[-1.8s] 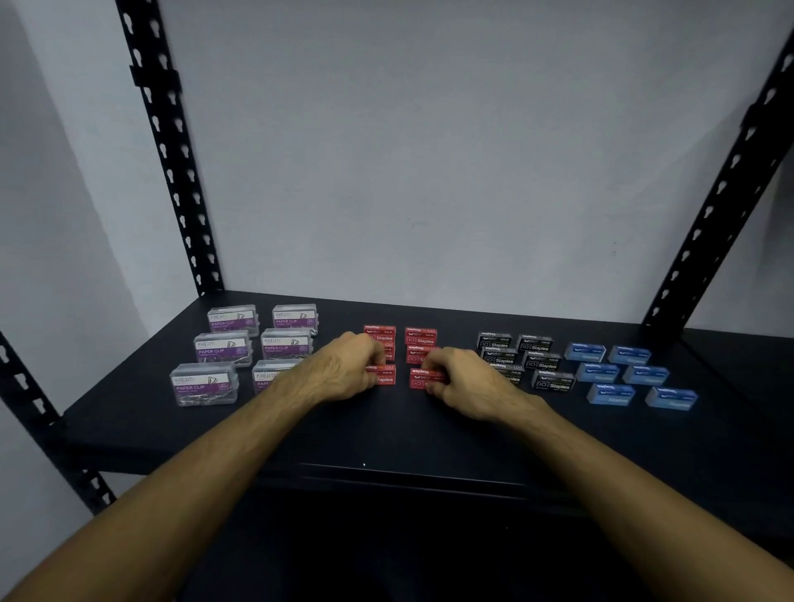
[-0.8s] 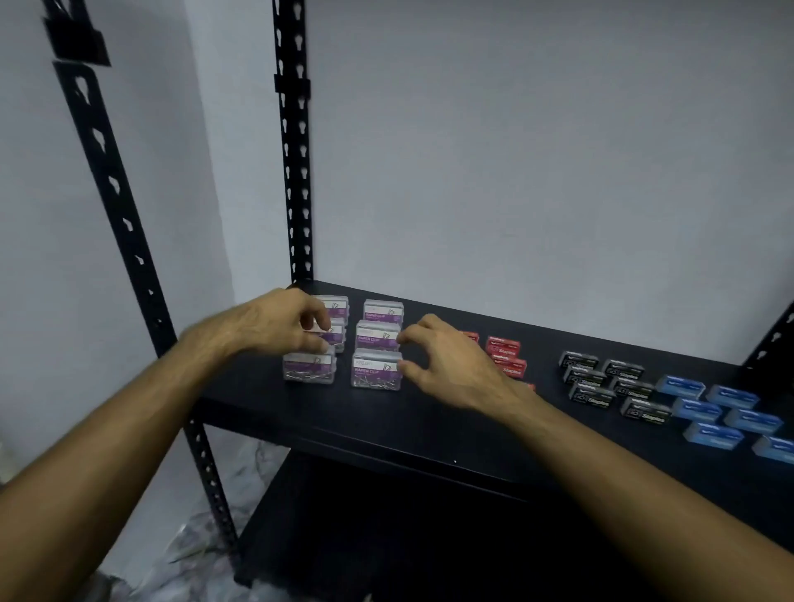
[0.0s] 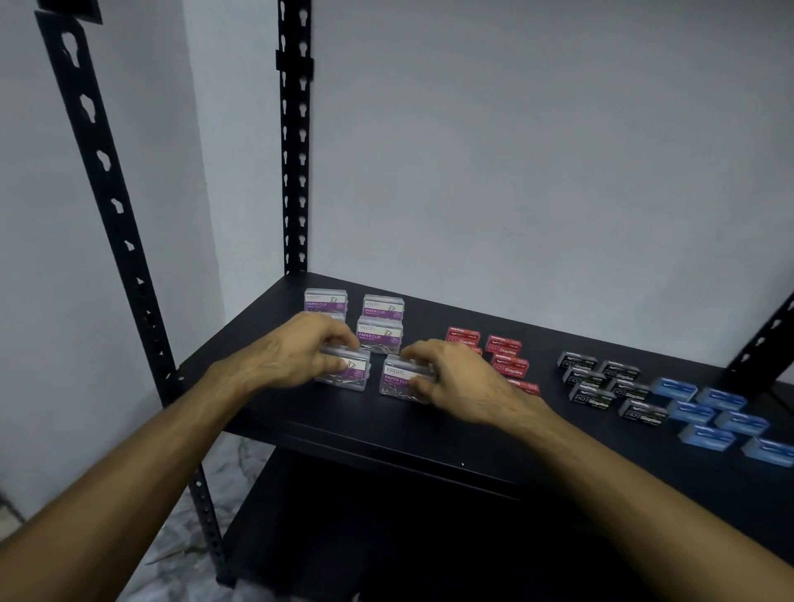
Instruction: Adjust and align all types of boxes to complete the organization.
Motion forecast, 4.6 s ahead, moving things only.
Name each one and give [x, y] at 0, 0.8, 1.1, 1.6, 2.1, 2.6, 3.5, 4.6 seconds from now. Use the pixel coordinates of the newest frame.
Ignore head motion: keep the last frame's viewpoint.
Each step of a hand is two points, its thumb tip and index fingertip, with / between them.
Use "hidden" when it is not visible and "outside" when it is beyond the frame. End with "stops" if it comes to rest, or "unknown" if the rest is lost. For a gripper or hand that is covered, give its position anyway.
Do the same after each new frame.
clear paper clip box with purple label: [325, 330] [325, 330] [325, 330] [333, 338] [348, 333] [363, 348] stops
clear paper clip box with purple label: [380, 335] [380, 335] [380, 335] [378, 344] [385, 339] [406, 355] stops
left hand: [348, 362]/[360, 348] [362, 357]/[370, 333] [330, 306]/[327, 291] [338, 328]/[347, 319] [354, 323]/[361, 319] [370, 334]/[378, 332] [353, 374]/[376, 336] [330, 288]/[325, 270]
right hand: [410, 376]/[401, 346] [405, 375]/[402, 347] [396, 323]/[397, 317] [385, 330]/[380, 326] [389, 324]/[388, 329] [409, 338]/[405, 344] [404, 387]/[403, 340] [400, 304]/[403, 288]

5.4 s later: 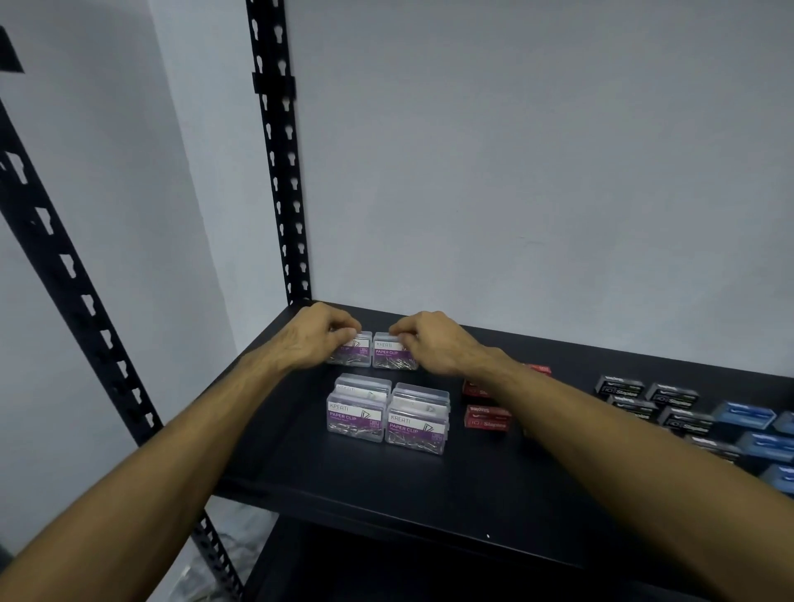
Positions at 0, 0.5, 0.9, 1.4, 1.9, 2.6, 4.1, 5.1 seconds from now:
clear paper clip box with purple label: [416, 429] [416, 429] [416, 429] [414, 428] [416, 428] [432, 436] stops
clear paper clip box with purple label: [421, 398] [421, 398] [421, 398] [415, 400] [417, 400] hidden [441, 410] [441, 410]
clear paper clip box with purple label: [352, 349] [371, 373] [372, 378] [370, 377] stops
clear paper clip box with purple label: [395, 351] [416, 377] [417, 384] [418, 384] [419, 382] hidden [439, 388] [439, 388]
small red staple box: [486, 418] [486, 418] [486, 418] [486, 418] [486, 418] [486, 418] [514, 454] [501, 452]
small red staple box: [537, 429] [537, 429] [537, 429] [537, 429] [537, 429] [537, 429] [547, 462] [556, 466]
left hand: [354, 329]/[359, 324] [374, 354]/[382, 353] [378, 360]/[386, 358] [353, 425]/[378, 354] [355, 424]/[380, 353] [499, 403]/[503, 379] [532, 456]/[533, 444] [503, 384]/[503, 366]
right hand: [401, 332]/[391, 331] [423, 362]/[410, 363] [421, 370]/[413, 371] [409, 442]/[408, 369] [409, 440]/[408, 358] [551, 416]/[540, 399] [569, 467]/[552, 455] [555, 393]/[545, 367]

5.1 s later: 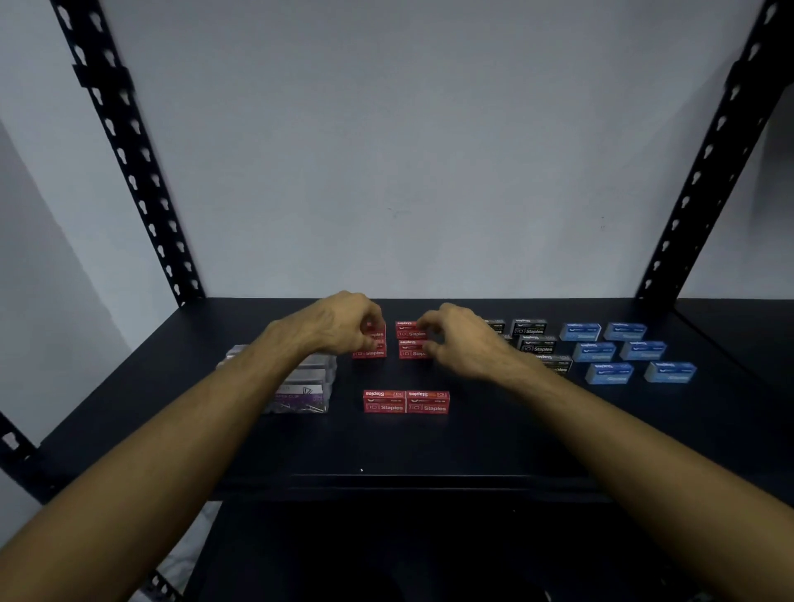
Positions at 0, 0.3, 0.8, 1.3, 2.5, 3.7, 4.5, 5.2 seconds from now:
small red staple box: [370, 349] [376, 349] [388, 352] [387, 380] [391, 389] [384, 388] stops
small red staple box: [413, 350] [411, 350] [407, 352] [422, 379] [423, 388] stops
small red staple box: [376, 330] [376, 330] [376, 330] [376, 330] [376, 330] [377, 329] [382, 345] [389, 376]
small red staple box: [409, 330] [409, 330] [409, 330] [409, 330] [409, 330] [407, 330] [408, 343] [418, 376]
left hand: [378, 342]/[381, 327] [377, 350]/[380, 347] [388, 349]/[395, 346] [397, 365]/[407, 369] [395, 405]/[403, 387] [376, 334]/[382, 329] [391, 330]/[398, 340] [403, 366]/[407, 376]
right hand: [422, 341]/[415, 321] [422, 346]/[414, 346] [415, 343]/[407, 348] [424, 362]/[415, 375] [421, 410]/[418, 392] [416, 330]/[409, 326] [414, 329]/[407, 344] [421, 366]/[414, 383]

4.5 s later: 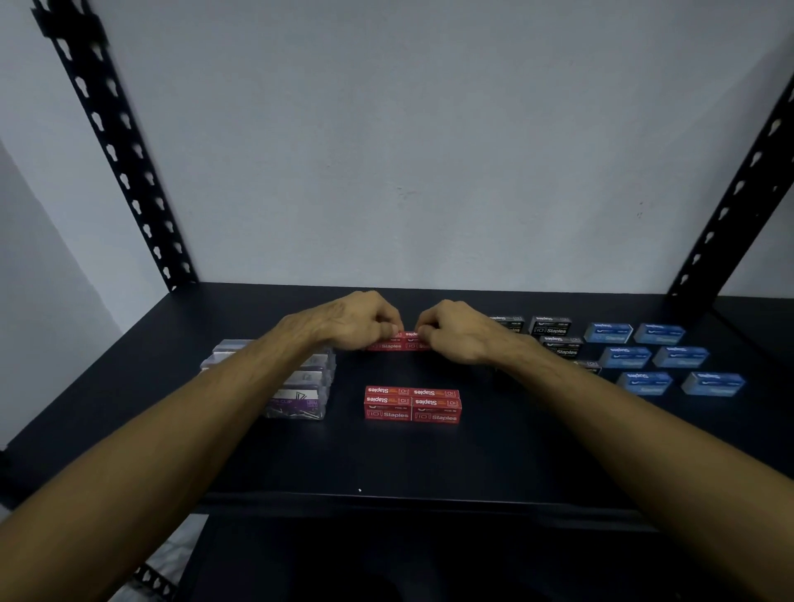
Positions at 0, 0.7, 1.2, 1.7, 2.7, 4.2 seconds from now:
small red staple box: [387, 343] [394, 376] [394, 379] [397, 378] [387, 374] [387, 374]
small red staple box: [416, 341] [426, 379] [427, 385] [429, 385] [442, 386] [442, 386]
small black staple box: [588, 367] [588, 367] [588, 367] [588, 367] hidden [552, 376]
left hand: [397, 326]/[404, 337] [409, 369]/[414, 379] [406, 375]/[410, 385] [397, 425]/[407, 387] [444, 388]/[423, 343] [534, 370]/[527, 372]
right hand: [423, 326]/[414, 342] [430, 369]/[421, 389] [433, 375]/[423, 396] [429, 426]/[421, 389] [449, 360]/[456, 335] [560, 372]/[553, 373]

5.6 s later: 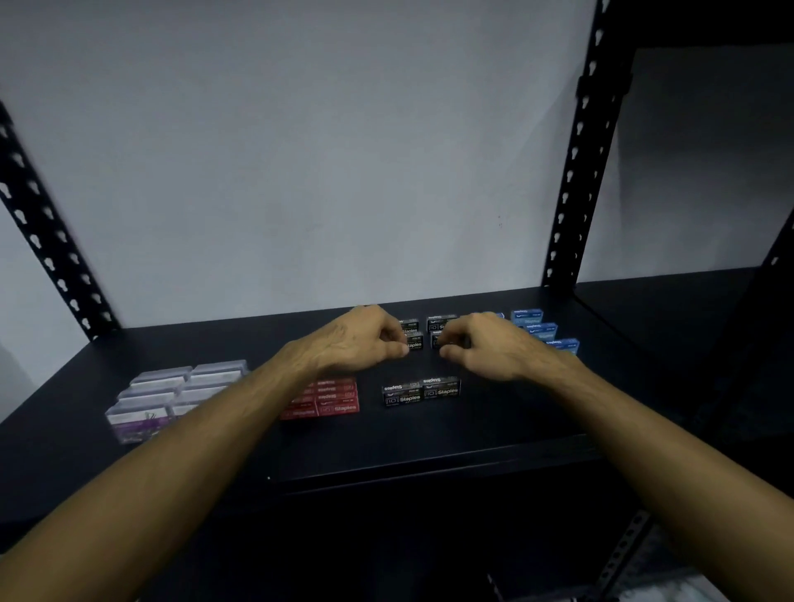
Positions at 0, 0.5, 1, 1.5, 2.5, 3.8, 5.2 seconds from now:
small black staple box: [413, 340] [414, 342] [417, 345] [410, 350] [403, 386] stops
small black staple box: [438, 339] [442, 338] [436, 342] [432, 346] [435, 379] stops
small black staple box: [408, 325] [408, 325] [408, 325] [408, 325] [408, 325] [405, 327] [402, 355]
small black staple box: [442, 323] [442, 323] [442, 323] [442, 323] [442, 323] [438, 323] [425, 350]
left hand: [409, 347]/[406, 351] [415, 334]/[412, 322] [413, 339]/[414, 343] [410, 335]/[408, 347] [421, 371]/[416, 382] [404, 319]/[400, 310] [405, 339]/[409, 350]
right hand: [439, 347]/[437, 344] [455, 334]/[443, 323] [445, 336]/[441, 340] [437, 334]/[430, 344] [429, 377]/[423, 381] [442, 328]/[436, 308] [430, 336]/[424, 351]

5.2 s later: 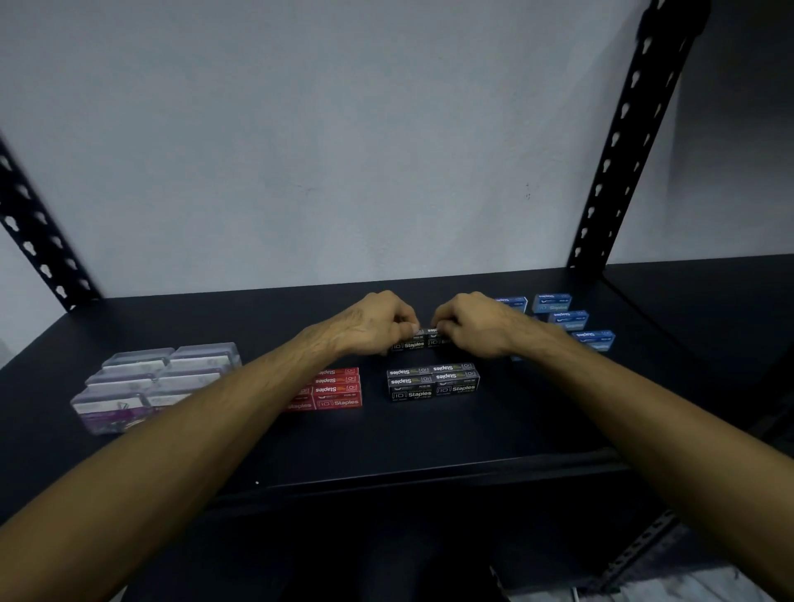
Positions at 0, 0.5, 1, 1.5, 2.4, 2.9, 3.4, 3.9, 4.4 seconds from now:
small black staple box: [411, 340] [417, 361] [413, 368] [408, 365] hidden hidden hidden hidden hidden
small black staple box: [438, 336] [441, 358] [443, 363] [450, 364] stops
small blue staple box: hidden hidden hidden hidden [537, 349] [541, 347] [531, 363] [530, 377] [528, 374]
small blue staple box: [594, 340] [594, 340] [594, 340] [594, 340] [586, 342] [567, 346] [570, 358] [571, 372] [574, 372]
left hand: [416, 324]/[420, 335] [417, 350]/[419, 362] [417, 357]/[421, 368] [418, 344]/[412, 351] [545, 342]/[539, 337] [547, 346]/[544, 344] [545, 344]/[536, 358] [545, 359]/[541, 369] [544, 343]/[536, 351]
right hand: [444, 321]/[437, 337] [445, 345]/[435, 363] [445, 348]/[435, 369] [458, 331]/[445, 343] [597, 336]/[581, 327] [576, 341]/[560, 339] [570, 340]/[556, 352] [568, 354]/[549, 358] [571, 333]/[556, 330]

